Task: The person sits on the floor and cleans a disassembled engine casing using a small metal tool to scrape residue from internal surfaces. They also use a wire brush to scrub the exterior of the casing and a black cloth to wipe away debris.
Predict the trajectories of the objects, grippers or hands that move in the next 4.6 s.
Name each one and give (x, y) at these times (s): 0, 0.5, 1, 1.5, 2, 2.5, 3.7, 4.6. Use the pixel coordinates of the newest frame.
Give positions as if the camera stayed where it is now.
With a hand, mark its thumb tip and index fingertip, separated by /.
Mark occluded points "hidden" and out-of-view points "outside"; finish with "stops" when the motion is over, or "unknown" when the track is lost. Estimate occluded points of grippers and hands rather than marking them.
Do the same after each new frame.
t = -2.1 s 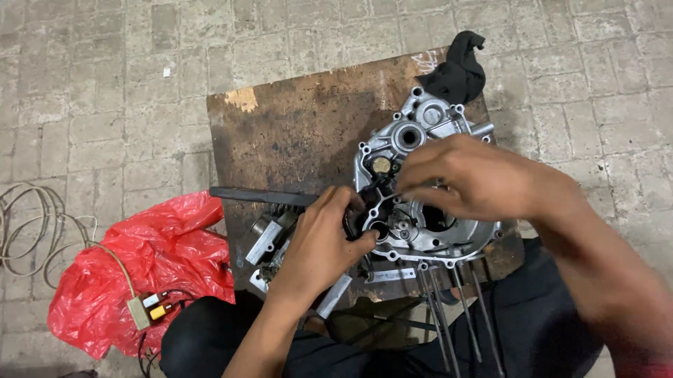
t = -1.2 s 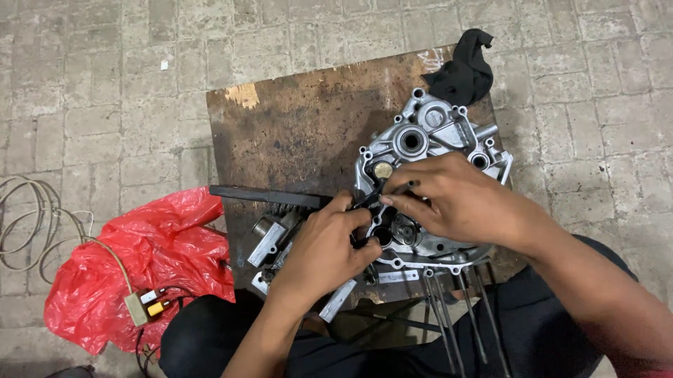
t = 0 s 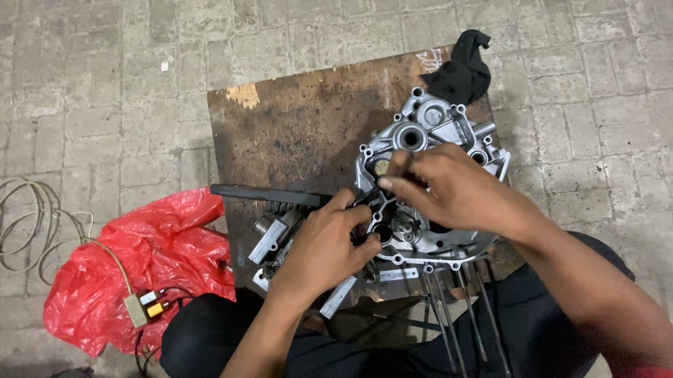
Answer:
thin metal scraping tool: (397, 172) (412, 164) (417, 168) (438, 148) (438, 160) (423, 157) (434, 127) (416, 161)
left hand: (370, 240)/(359, 238) (370, 244)/(365, 225) (368, 240)/(364, 231) (367, 239)/(356, 242) (367, 242)/(357, 238) (368, 240)/(359, 235) (369, 238)/(363, 225) (369, 236)/(358, 235)
right hand: (392, 183)/(393, 194) (393, 176)/(401, 178) (399, 180)/(406, 189) (420, 156)/(423, 157) (418, 164)/(418, 168) (415, 165)/(420, 172) (416, 144)/(428, 156) (399, 160)/(402, 162)

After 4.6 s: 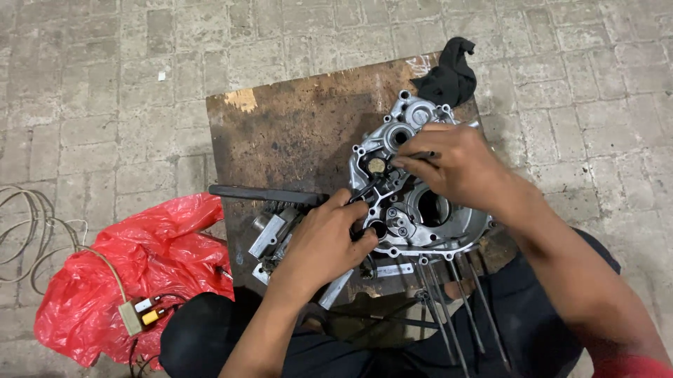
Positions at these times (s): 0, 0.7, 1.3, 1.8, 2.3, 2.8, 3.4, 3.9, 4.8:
thin metal scraping tool: (414, 158) (429, 152) (428, 137) (403, 160) (416, 142) (415, 139) (416, 146) (409, 136) (484, 192)
right hand: (398, 157)/(401, 159) (407, 153)/(413, 158) (407, 142)/(410, 147) (392, 160)/(407, 166) (395, 158)/(404, 163) (392, 139)/(397, 149) (396, 153)/(405, 157) (386, 144)/(395, 150) (465, 180)/(472, 153)

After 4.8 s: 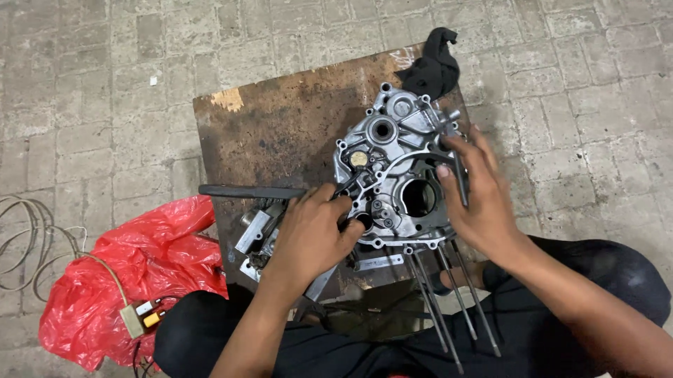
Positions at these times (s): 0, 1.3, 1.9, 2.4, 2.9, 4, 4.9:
silver engine casing: (401, 174) (395, 187) (387, 186) stops
thin metal scraping tool: (461, 178) (434, 204) (342, 166) (339, 184) (366, 181) (388, 163) (387, 196)
left hand: (353, 222)/(347, 216) (362, 240)/(358, 226) (361, 232)/(345, 217) (365, 235)/(348, 219) (362, 240)/(344, 222) stops
right hand: (443, 168)/(447, 141) (406, 207)/(408, 202) (341, 182)/(363, 188) (341, 188)/(356, 184) (344, 189)/(367, 189) (353, 160)/(377, 181) (355, 178)/(385, 199)

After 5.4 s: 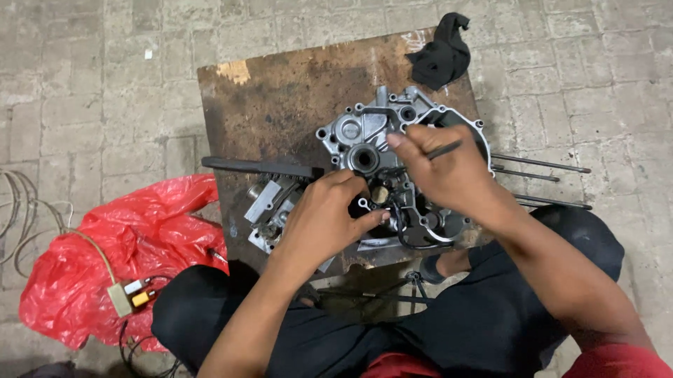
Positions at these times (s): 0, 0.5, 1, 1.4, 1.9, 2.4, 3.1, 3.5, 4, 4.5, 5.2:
thin metal scraping tool: (433, 154) (416, 155) (406, 159) (415, 151) (424, 157) (411, 163) (411, 152) (388, 192) (403, 177) (411, 165) (404, 161)
left hand: (377, 217)/(364, 203) (376, 216)/(357, 190) (383, 217)/(354, 182) (381, 215)/(354, 180) (380, 215)/(353, 175) (382, 217)/(350, 168) (381, 218)/(351, 160) (374, 227)/(355, 157) (365, 226)/(355, 158) (364, 224)/(354, 168) (367, 221)/(350, 175)
right hand: (393, 141)/(422, 168) (383, 151)/(402, 177) (369, 147)/(395, 178) (375, 150)/(406, 179) (377, 151)/(408, 182) (373, 153)/(403, 180) (370, 150)/(394, 177) (354, 185)/(379, 205) (365, 177)/(389, 198) (375, 156)/(394, 183) (365, 162)/(383, 189)

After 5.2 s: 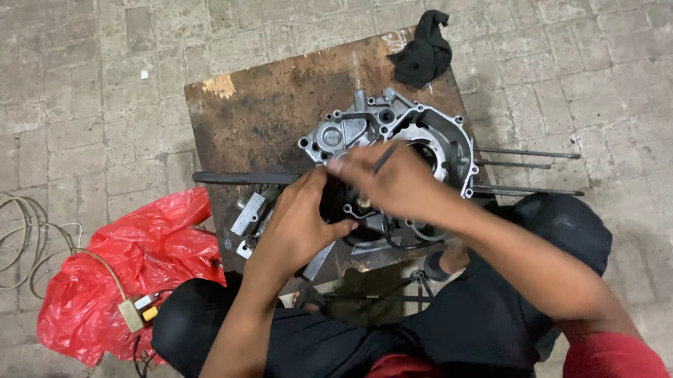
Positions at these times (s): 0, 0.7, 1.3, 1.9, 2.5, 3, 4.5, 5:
thin metal scraping tool: (381, 162) (364, 177) (369, 178) (380, 166) (361, 185) (358, 196) (406, 168) (403, 145)
left hand: (349, 224)/(333, 178) (348, 220)/(334, 185) (349, 217)/(336, 181) (351, 221)/(336, 181) (347, 221)/(325, 157) (346, 216)/(322, 150) (362, 228)/(334, 160) (358, 223)/(330, 154)
right hand: (341, 165)/(362, 191) (329, 174)/(359, 192) (335, 169)/(363, 189) (344, 160)/(366, 185) (325, 173)/(354, 187) (321, 180)/(351, 199) (380, 162)/(398, 185) (387, 129)/(387, 158)

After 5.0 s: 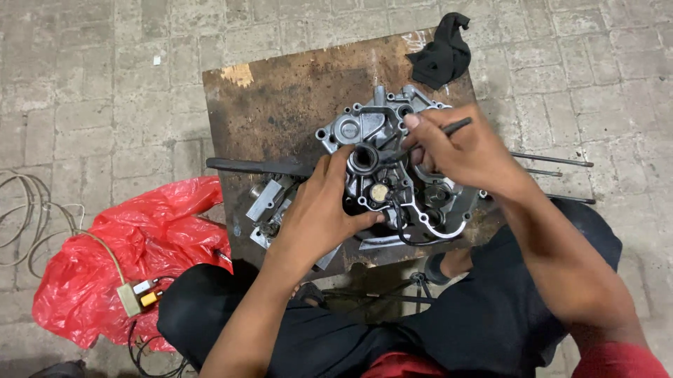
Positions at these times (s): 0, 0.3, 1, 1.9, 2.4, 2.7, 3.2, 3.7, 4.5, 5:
thin metal scraping tool: (426, 141) (421, 145) (418, 170) (421, 192) (432, 154) (428, 169) (414, 186) (405, 155) (368, 148) (370, 163)
left hand: (374, 217)/(350, 147) (376, 220)/(351, 148) (376, 219)/(352, 149) (375, 217)/(355, 150) (376, 221)/(355, 149) (376, 220)/(357, 150) (375, 222)/(358, 150) (370, 217)/(351, 159) (372, 217)/(349, 158) (373, 219)/(349, 166)
right hand: (411, 124)/(409, 153) (398, 131)/(398, 164) (389, 160)/(404, 183) (405, 192)/(415, 195) (412, 169)/(410, 171) (416, 178)/(410, 170) (398, 179)/(420, 180) (375, 141)/(406, 174) (352, 154)/(367, 160) (353, 159)/(370, 169)

